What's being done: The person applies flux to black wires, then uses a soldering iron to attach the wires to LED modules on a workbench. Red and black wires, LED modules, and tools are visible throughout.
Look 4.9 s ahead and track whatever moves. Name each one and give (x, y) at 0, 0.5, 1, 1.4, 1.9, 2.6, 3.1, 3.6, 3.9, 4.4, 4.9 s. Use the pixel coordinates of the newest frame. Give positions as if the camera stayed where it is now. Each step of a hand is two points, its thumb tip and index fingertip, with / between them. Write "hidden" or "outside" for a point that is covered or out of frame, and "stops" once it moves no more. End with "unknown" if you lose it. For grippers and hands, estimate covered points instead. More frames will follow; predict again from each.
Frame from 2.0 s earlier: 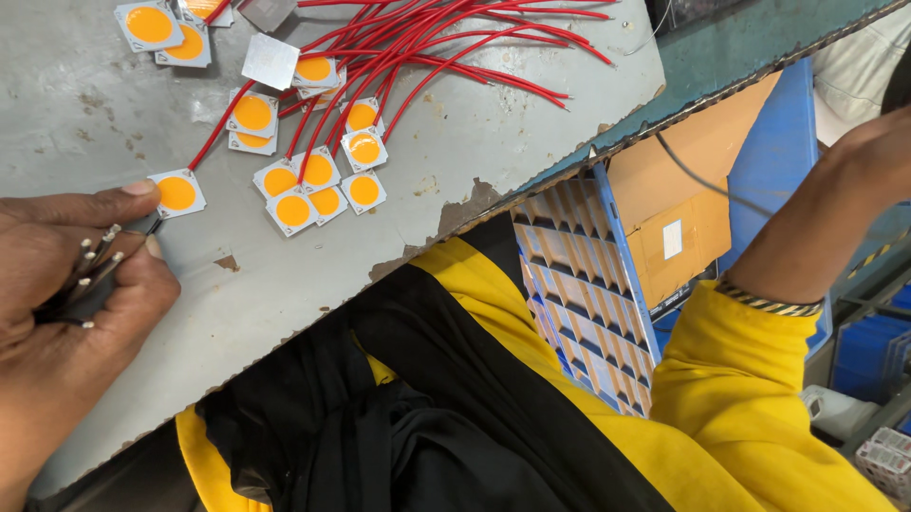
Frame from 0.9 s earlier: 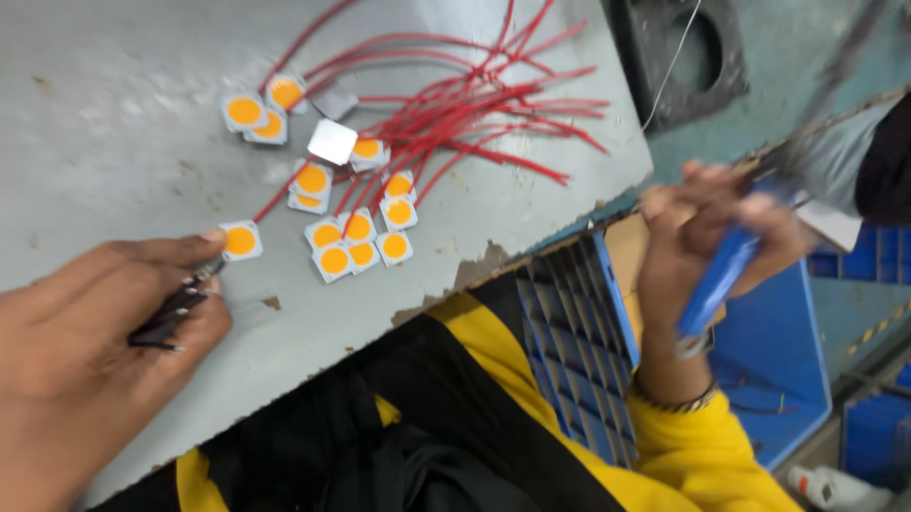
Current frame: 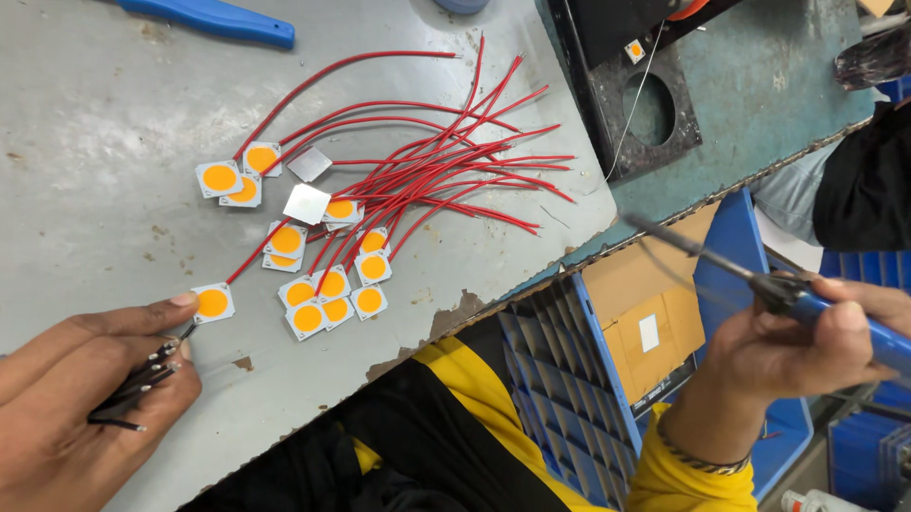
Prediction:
blue-handled soldering iron: (783, 294) (734, 278) (732, 273) (726, 271) (722, 224) (601, 217) (543, 189) (471, 219) (465, 219) (475, 219) (470, 249)
small bunch of black wires: (135, 387) (136, 388) (138, 388) (138, 387) (165, 363) (157, 357) outside outside outside outside outside
square LED module with red wire: (212, 302) (214, 302) (213, 302) (215, 299) (228, 291) (229, 289) (262, 256) stops
left hand: (188, 345)/(169, 340) (190, 347)/(169, 349) (195, 355)/(173, 353) (193, 349)/(165, 350) (199, 351)/(172, 339) (196, 363)/(178, 322) (260, 321)/(224, 282) (267, 322)/(219, 292) (274, 325)/(222, 284) (276, 323)/(220, 294) (266, 323)/(224, 294)
right hand: (853, 310)/(848, 287) (786, 281)/(804, 279) (789, 272)/(792, 275) (780, 262)/(769, 265) (759, 208)/(728, 220) (672, 203)/(656, 192) (563, 182)/(548, 181) (513, 223)/(508, 211) (510, 224)/(509, 213) (517, 216)/(512, 194) (514, 244)/(513, 202)

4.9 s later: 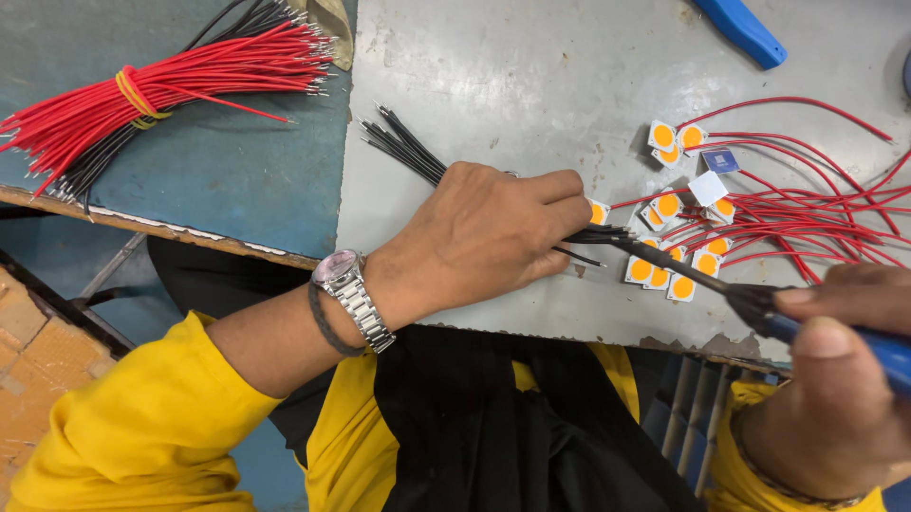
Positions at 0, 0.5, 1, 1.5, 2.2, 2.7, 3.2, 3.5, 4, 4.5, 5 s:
blue-handled soldering iron: (762, 310) (807, 305) (867, 166) (689, 148) (658, 158) (665, 199) (834, 283) (781, 353) (699, 339) (706, 343) (684, 336)
small bunch of black wires: (424, 164) (422, 162) (406, 149) (369, 156) (385, 147) (381, 208) (382, 217) (378, 217) (372, 215) stops
square LED module with red wire: (596, 213) (594, 216) (607, 175) (565, 86) (556, 150) stops
square LED module with red wire: (668, 205) (668, 205) (668, 205) (590, 192) (557, 218) (554, 254) stops
left hand: (565, 259)/(562, 223) (563, 258)/(559, 223) (549, 212)/(543, 191) (529, 143)/(527, 122) (531, 227)/(527, 202) (521, 306)/(520, 265) (516, 294)/(508, 281) (517, 317)/(514, 274) (513, 316)/(508, 279) (512, 307)/(513, 267) (515, 306)/(515, 267)
right hand: (835, 334)/(836, 298) (904, 335)/(902, 284) (793, 234)/(849, 212) (641, 229)/(666, 179) (568, 226)/(638, 188) (574, 257)/(636, 232) (799, 325)/(842, 312) (801, 353)/(816, 339) (730, 352)/(724, 337) (733, 356)/(727, 338) (719, 342)/(722, 326)

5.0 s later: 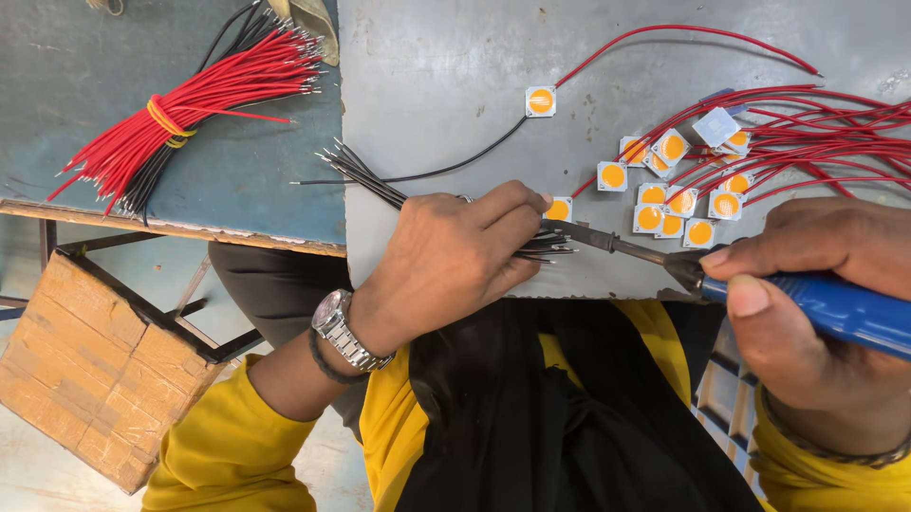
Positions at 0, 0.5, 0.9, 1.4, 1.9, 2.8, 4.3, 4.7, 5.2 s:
blue-handled soldering iron: (700, 274) (733, 276) (798, 136) (653, 164) (643, 158) (854, 295) (894, 242) (754, 81) (693, 122)
small bunch of black wires: (382, 188) (379, 185) (347, 199) (380, 200) (386, 191) (393, 181) (397, 175) (356, 200) (386, 177)
square LED module with red wire: (557, 210) (559, 210) (530, 136) (522, 113) (522, 113) (522, 113) (522, 113) (510, 99) hidden
square LED module with red wire: (612, 176) (612, 176) (612, 176) (569, 215) (570, 220) (574, 216) (579, 215) (507, 77) (512, 77)
square LED module with red wire: hidden hidden hidden hidden hidden (628, 151) (628, 151) (628, 151) (592, 201)
left hand: (532, 268)/(525, 228) (535, 262)/(525, 226) (496, 190)/(485, 155) (522, 231)/(535, 195) (531, 266)/(524, 239) (542, 248)/(553, 213) (543, 261)/(540, 226) (508, 159)/(497, 124) (535, 235)/(542, 201)
right hand: (737, 276)/(744, 259) (783, 287)/(782, 277) (793, 234)/(802, 196) (594, 232)/(632, 199) (581, 229)/(612, 189) (857, 279)/(900, 251) outside (708, 160)/(748, 122) (607, 214)/(661, 164)

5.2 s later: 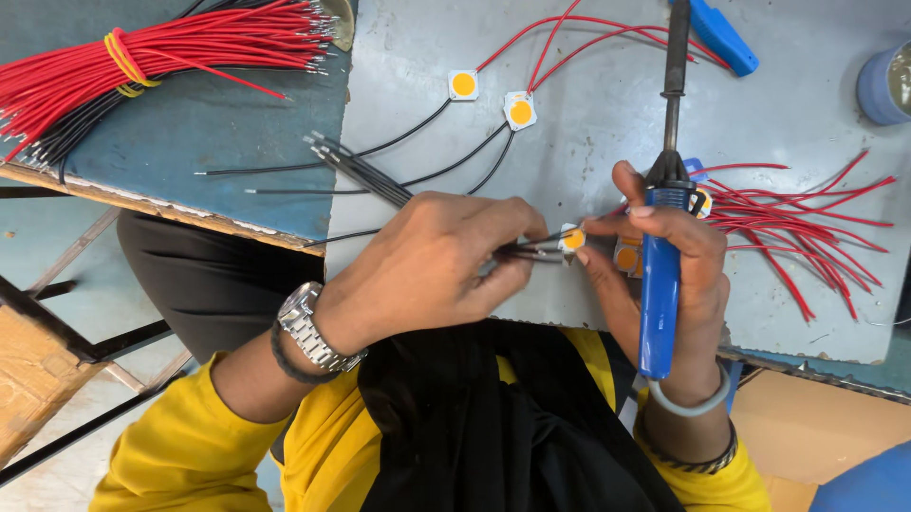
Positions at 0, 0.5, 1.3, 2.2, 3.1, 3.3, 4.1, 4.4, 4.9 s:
blue-handled soldering iron: (669, 185) (638, 198) (794, 337) (730, 342) (756, 329) (788, 312) (712, 220) (709, 220) (658, 229)
small bunch of black wires: (379, 182) (387, 177) (401, 171) (402, 168) (403, 168) (402, 168) (378, 185) (370, 185) (397, 212)
square LED module with red wire: (572, 239) (553, 250) (556, 252) (562, 251) (561, 250) (560, 251) (576, 191) stops
square LED module with red wire: hidden hidden (623, 257) (623, 257) (623, 257) (623, 257) (623, 257) (623, 257) (567, 262)
square LED module with red wire: hidden hidden (626, 237) (626, 237) (626, 237) (626, 237) (626, 237) (626, 237) (579, 249)
left hand: (520, 263)/(532, 232) (523, 282)/(520, 260) (515, 294)/(529, 251) (520, 288)/(533, 247) (520, 281)/(527, 247) (519, 286)/(528, 249) (539, 196)/(535, 183) (534, 193)/(535, 170) (524, 309)/(530, 286)
right hand: (580, 252)/(642, 217) (561, 260)/(617, 229) (798, 338)/(842, 306) (757, 349)/(762, 324) (826, 343)/(822, 310) (856, 341)/(849, 310) (610, 283)/(689, 269) (613, 286)/(688, 267) (579, 285)/(646, 267)

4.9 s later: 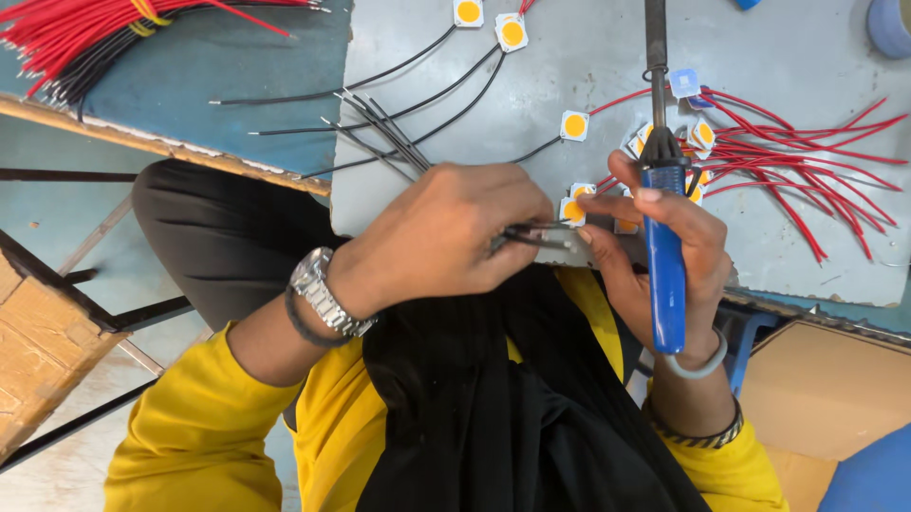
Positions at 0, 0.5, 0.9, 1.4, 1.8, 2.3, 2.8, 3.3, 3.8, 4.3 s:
blue-handled soldering iron: (662, 159) (660, 174) (814, 227) (648, 150) (642, 114) (702, 94) (691, 101) (801, 194) (734, 268) (696, 287)
small bunch of black wires: (401, 148) (398, 157) (398, 156) (387, 157) (382, 153) (361, 136) (380, 138) (381, 144) stops
square LED module with red wire: (572, 210) (565, 220) (564, 219) (552, 227) (558, 227) (562, 202) stops
left hand: (528, 245)/(534, 220) (529, 270)/(529, 224) (527, 269)/(532, 221) (514, 274)/(518, 231) (520, 264)/(501, 241) (513, 239)/(489, 221) (516, 252)/(518, 209) (513, 244)/(514, 210) (520, 230)/(511, 212) (523, 223)/(511, 213)
right hand: (584, 228)/(649, 196) (599, 241)/(659, 215) (821, 287)/(850, 252) (608, 212)/(642, 181) (601, 188)/(629, 145) (635, 176)/(666, 133) (636, 167)/(667, 126) (754, 236)/(789, 216) (755, 274)/(774, 260) (757, 302)/(759, 287)

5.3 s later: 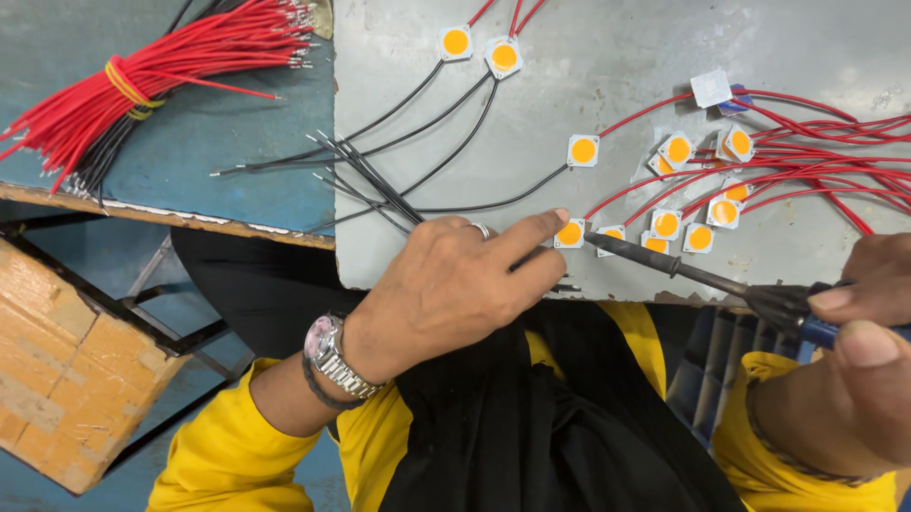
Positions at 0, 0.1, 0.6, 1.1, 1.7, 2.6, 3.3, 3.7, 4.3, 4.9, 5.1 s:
blue-handled soldering iron: (783, 309) (776, 310) (733, 198) (681, 188) (761, 206) (838, 311) (749, 348) (802, 318) outside (721, 164) (698, 162)
small bunch of black wires: (387, 192) (387, 191) (359, 212) (381, 222) (392, 228) (403, 233) (404, 233) (402, 233) (383, 228) (350, 229) (379, 229)
square LED module with red wire: (569, 233) (567, 234) (577, 187) stops
square LED module with red wire: (609, 238) (609, 238) (609, 238) (593, 241) (594, 241) (592, 239) (593, 238) (592, 240) (577, 216) (574, 189) (574, 189)
left hand: (529, 272)/(526, 264) (529, 274)/(527, 266) (521, 238)/(521, 209) (540, 270)/(559, 237) (555, 271)/(555, 257) (572, 291)/(548, 280) (567, 285)/(553, 277) (568, 283)/(556, 274) (536, 249)/(524, 244) (497, 204)/(503, 183) (539, 246)/(555, 219)
right hand: (834, 335)/(833, 322) (841, 336)/(840, 328) (707, 261)/(720, 240) (623, 254)/(654, 232) (682, 266)/(752, 249) (876, 376)/(877, 303) (783, 364)/(782, 330) (829, 360)/(846, 323) (905, 238)/outside (650, 239)/(699, 215) (637, 245)/(679, 217)

